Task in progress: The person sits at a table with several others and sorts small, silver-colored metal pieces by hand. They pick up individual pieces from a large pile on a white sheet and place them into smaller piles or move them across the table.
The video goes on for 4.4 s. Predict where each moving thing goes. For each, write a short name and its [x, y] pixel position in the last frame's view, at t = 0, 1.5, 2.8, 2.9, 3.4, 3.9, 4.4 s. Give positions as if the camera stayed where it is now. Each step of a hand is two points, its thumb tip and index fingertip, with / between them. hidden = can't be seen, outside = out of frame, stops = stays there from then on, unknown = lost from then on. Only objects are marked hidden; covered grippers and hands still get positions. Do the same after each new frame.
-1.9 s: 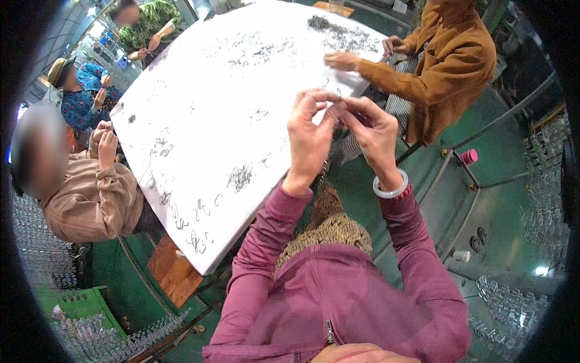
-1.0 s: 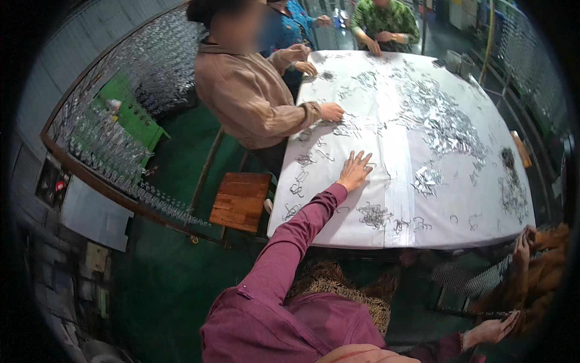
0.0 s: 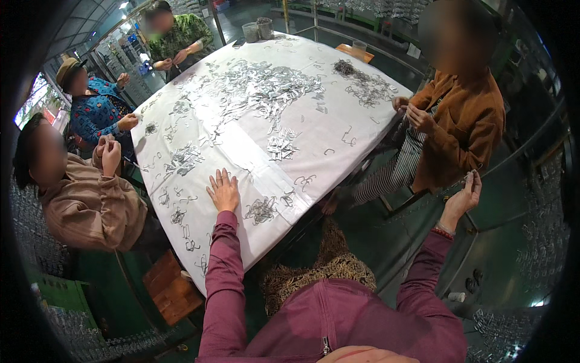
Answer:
chain of linked hooks and silver pieces: [450, 186] [439, 176] [453, 176] hidden hidden hidden hidden
right hand: [472, 175]/[475, 171] [455, 160]/[458, 158] [484, 173]/[487, 171] [494, 190]/[497, 188] [434, 204]/[436, 189] [379, 203]/[372, 201] [384, 194]/[377, 191]

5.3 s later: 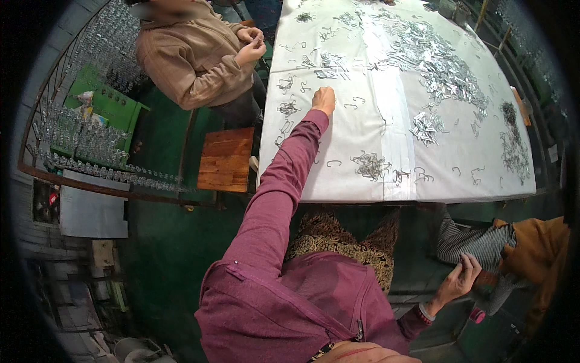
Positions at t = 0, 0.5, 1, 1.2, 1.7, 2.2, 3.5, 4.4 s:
tangled clump of dark wire hooks: [509, 113] [509, 113] [509, 113] [509, 113] [509, 113] [509, 113] [531, 112] hidden
left hand: [331, 99]/[328, 99] [346, 105]/[345, 103] [356, 92]/[355, 91] [357, 96]/[357, 95] [344, 62]/[342, 61] [317, 34]/[319, 35] [366, 62]/[364, 60] [310, 79]/[315, 73]
right hand: [462, 262]/[463, 255] [459, 251]/[459, 245] [462, 257]/[461, 249] [463, 257]/[462, 250] [465, 243]/[465, 235] [500, 188]/[510, 176] [527, 113]/[536, 112] [511, 68]/[510, 55]

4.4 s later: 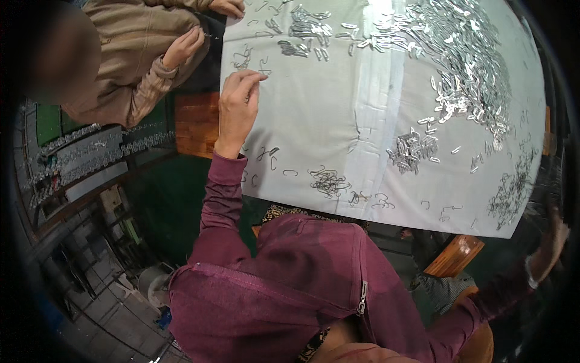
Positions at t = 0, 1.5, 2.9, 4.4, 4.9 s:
small flat silver piece: hidden hidden hidden [422, 140] [357, 229]
small dark wire hook: hidden hidden hidden [318, 233] [341, 245]
left hand: [256, 87]/[262, 77] [318, 92]/[310, 68] [302, 224]/[304, 218] [313, 234]/[314, 230] [336, 246]/[340, 242]
right hand: [549, 192]/[564, 166] [414, 186]/[423, 174] [387, 170]/[389, 166] [424, 143]/[427, 134] [360, 233]/[365, 226]

